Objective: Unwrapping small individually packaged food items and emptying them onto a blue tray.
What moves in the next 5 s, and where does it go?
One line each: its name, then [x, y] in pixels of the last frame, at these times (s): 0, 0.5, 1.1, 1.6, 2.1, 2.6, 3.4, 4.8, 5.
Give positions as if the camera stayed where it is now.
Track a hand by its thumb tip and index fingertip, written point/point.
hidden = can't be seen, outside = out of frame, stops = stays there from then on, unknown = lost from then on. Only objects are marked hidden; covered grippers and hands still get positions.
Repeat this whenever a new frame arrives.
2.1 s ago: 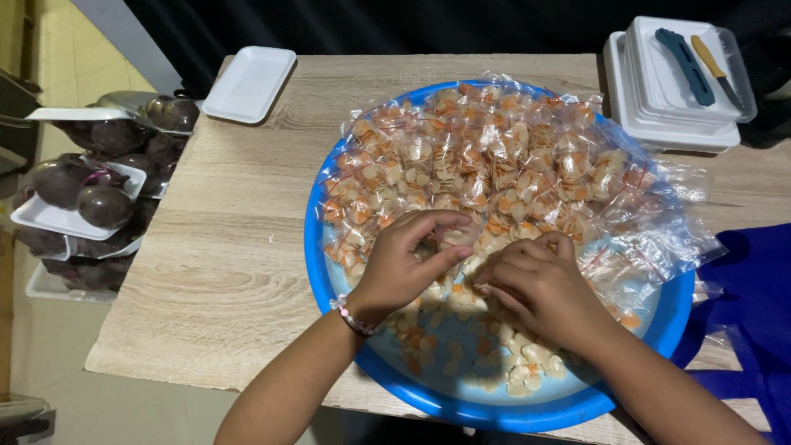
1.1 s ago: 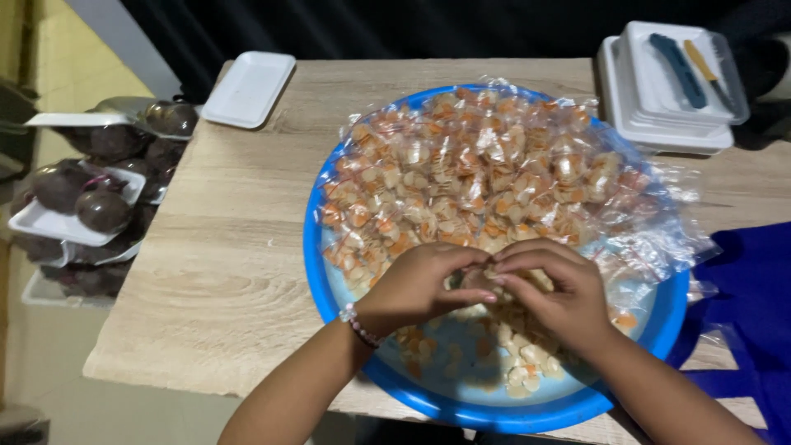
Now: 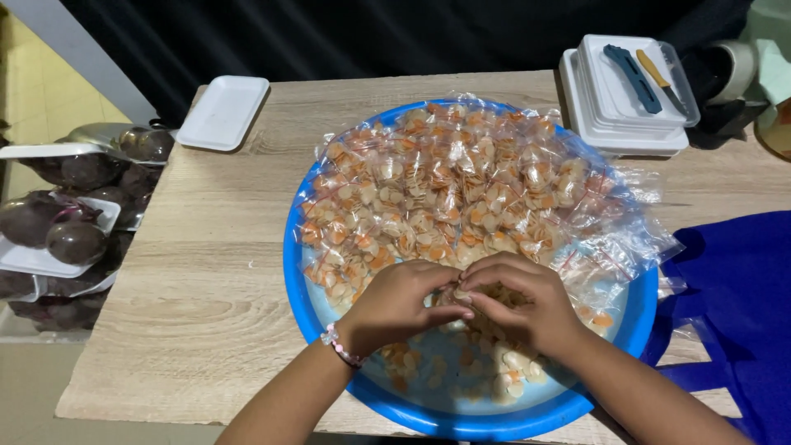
small clear plastic bag of crackers: [450, 298] [448, 297] [443, 292] [441, 290] [442, 290] [444, 276] [430, 264] [440, 294] [440, 291]
left hand: [472, 320]/[463, 286] [468, 320]/[462, 288] [464, 311]/[461, 276] [461, 305]/[459, 274] [465, 308]/[462, 274] [461, 297]/[457, 271] [445, 277]/[442, 252] [459, 308]/[452, 288] [459, 308]/[452, 286]
right hand: [466, 294]/[465, 289] [465, 297]/[464, 286] [461, 301]/[462, 287] [460, 298]/[455, 290] [461, 298]/[455, 293] [472, 283]/[465, 264] [471, 311]/[471, 297] [472, 284]/[461, 277] [473, 281]/[462, 272]

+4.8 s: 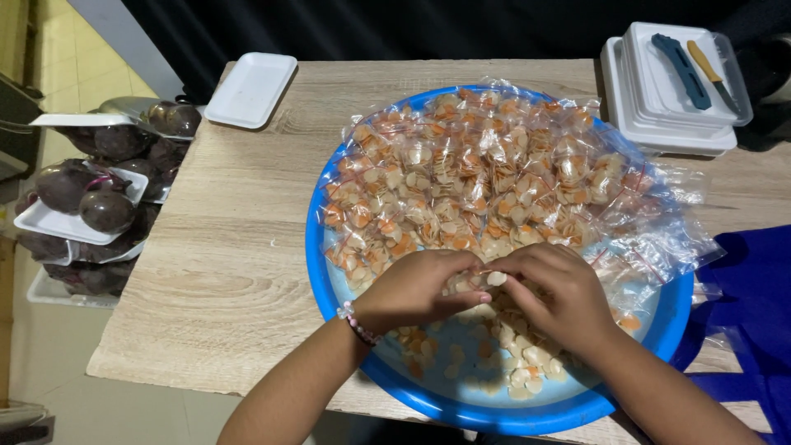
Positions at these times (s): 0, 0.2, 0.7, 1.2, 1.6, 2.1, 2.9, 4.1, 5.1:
small clear plastic bag of crackers: [467, 283] [468, 280] [468, 273] [468, 286] [467, 268] [463, 258] [462, 260] [473, 290] [475, 292]
pinch of round crackers: [496, 278] [496, 276] [491, 277] [479, 285] hidden hidden hidden hidden hidden
left hand: [487, 299]/[479, 278] [487, 299]/[480, 276] [488, 288]/[477, 271] [488, 306]/[482, 282] [484, 289]/[477, 272] [480, 276]/[471, 257] [481, 276]/[474, 257] [487, 313]/[476, 295] [487, 312]/[485, 292]
right hand: [501, 275]/[490, 267] [502, 272]/[491, 263] [502, 273]/[494, 266] [496, 280]/[493, 274] [503, 273]/[504, 266] [489, 322]/[487, 313] [499, 287]/[491, 279] [500, 279]/[493, 276] [498, 290]/[490, 290]

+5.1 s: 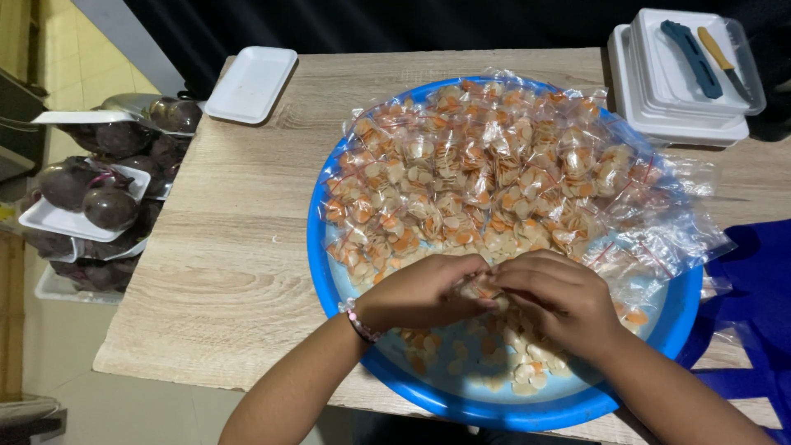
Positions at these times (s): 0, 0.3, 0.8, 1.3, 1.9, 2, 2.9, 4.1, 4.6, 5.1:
small clear plastic bag of crackers: [478, 288] [474, 290] [468, 281] [470, 271] [464, 247] [464, 248] [467, 270] stops
left hand: [491, 309]/[488, 288] [494, 309]/[483, 291] [487, 305]/[484, 281] [493, 301]/[481, 275] [484, 265]/[482, 238] [485, 268]/[480, 236] [493, 293]/[492, 266] [494, 299]/[491, 282] [494, 301]/[480, 278] [491, 298]/[483, 272]
right hand: [502, 286]/[493, 286] [500, 290]/[482, 286] [504, 294]/[487, 286] [502, 288]/[489, 268] [511, 273]/[502, 250] [504, 280]/[502, 259] [507, 288]/[499, 282] [491, 306]/[484, 276] [492, 297]/[480, 276] [490, 302]/[475, 279]

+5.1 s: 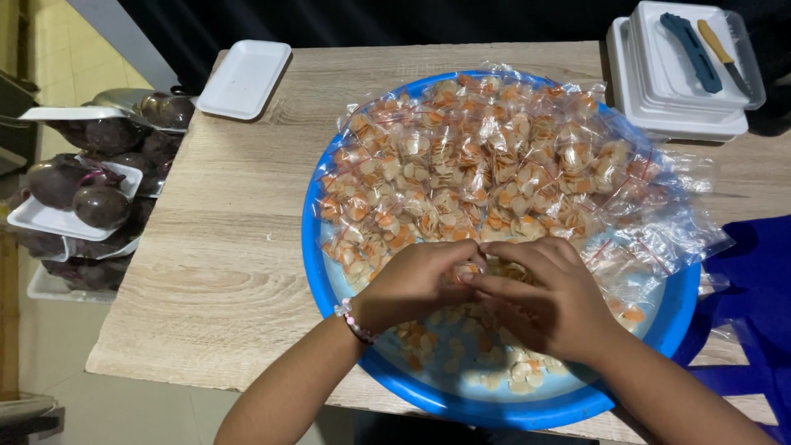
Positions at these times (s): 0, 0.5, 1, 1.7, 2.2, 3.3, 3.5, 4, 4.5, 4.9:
small clear plastic bag of crackers: [463, 273] [464, 275] [468, 277] [482, 276] [488, 276] [465, 160] [465, 161] hidden hidden hidden
small clear zip bag: hidden hidden hidden hidden hidden hidden hidden hidden [620, 202] [627, 185]
left hand: [488, 296]/[480, 270] [486, 301]/[476, 275] [480, 309]/[489, 272] [490, 299]/[488, 275] [495, 299]/[481, 270] [503, 420]/[503, 391] [496, 416]/[509, 393] [500, 413]/[514, 405] [521, 398]/[503, 398] [532, 366]/[516, 361]
right hand: [487, 300]/[471, 277] [485, 303]/[465, 277] [484, 302]/[480, 276] [492, 281]/[493, 264] [503, 282]/[504, 265] [473, 145]/[473, 125] [471, 141]/[473, 119] [599, 163]/[590, 138] [632, 199]/[632, 203] [649, 181]/[640, 164]

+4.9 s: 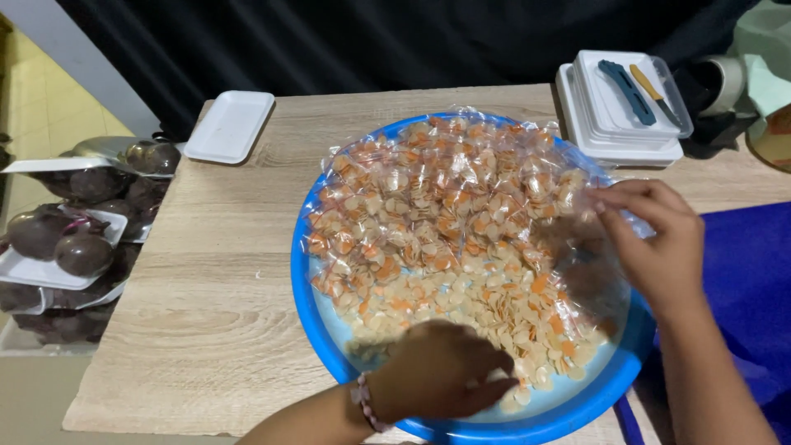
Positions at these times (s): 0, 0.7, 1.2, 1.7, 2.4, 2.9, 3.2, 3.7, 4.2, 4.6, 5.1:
small clear zip bag: [585, 210] [451, 283] [465, 296] [461, 301] [449, 300] [454, 297] [455, 304] [450, 308] stops
left hand: [517, 382]/[503, 379] [444, 272]/[453, 263] [477, 302]/[471, 293] [484, 311]/[478, 285] [467, 303]/[461, 301] [482, 317]/[482, 287] [487, 327]/[485, 293] [486, 327]/[478, 283] [487, 337]/[480, 288] [485, 330]/[469, 291] [482, 343]/[479, 295]
right hand: [603, 205]/[593, 191] [466, 302]/[450, 307] [483, 290]/[477, 279] [479, 290]/[482, 286] [472, 310]/[470, 292] [484, 307]/[474, 301] [475, 322]/[457, 296] [473, 319]/[465, 290] [468, 322]/[473, 308] [476, 322]/[468, 302] [474, 328]/[473, 311]

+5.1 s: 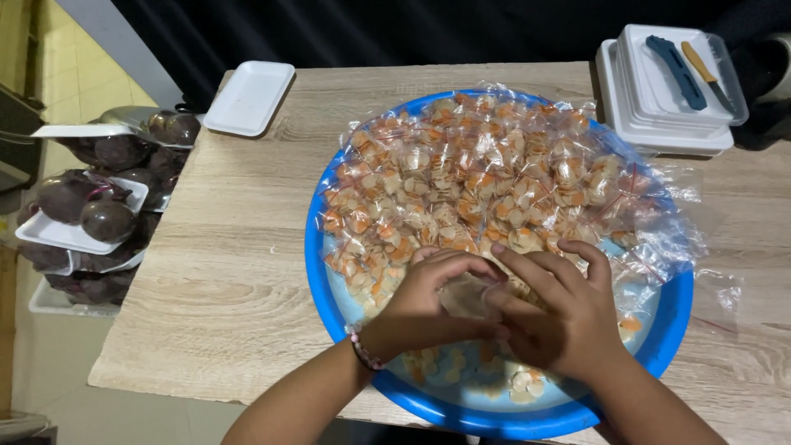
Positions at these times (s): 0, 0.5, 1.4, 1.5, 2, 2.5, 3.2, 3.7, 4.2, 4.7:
small clear zip bag: [470, 298] [471, 305] [475, 280] [476, 280] [473, 279] [471, 278] [483, 294] stops
small stack of round crackers: hidden hidden hidden hidden [508, 296] [514, 269] [515, 276] [506, 288] [500, 287] [498, 290]
left hand: [501, 334]/[500, 283] [503, 339]/[492, 296] [504, 305]/[490, 270] [506, 305]/[491, 269] [504, 307]/[484, 261] [505, 304]/[483, 261] [505, 318]/[490, 284] stops
right hand: [492, 317]/[493, 299] [494, 314]/[472, 297] [550, 323]/[516, 281] [539, 321]/[508, 284] [511, 314]/[499, 303] [517, 279]/[521, 260] [515, 284]/[520, 266] [509, 291]/[507, 272] [505, 291]/[504, 274] [500, 298]/[496, 278]

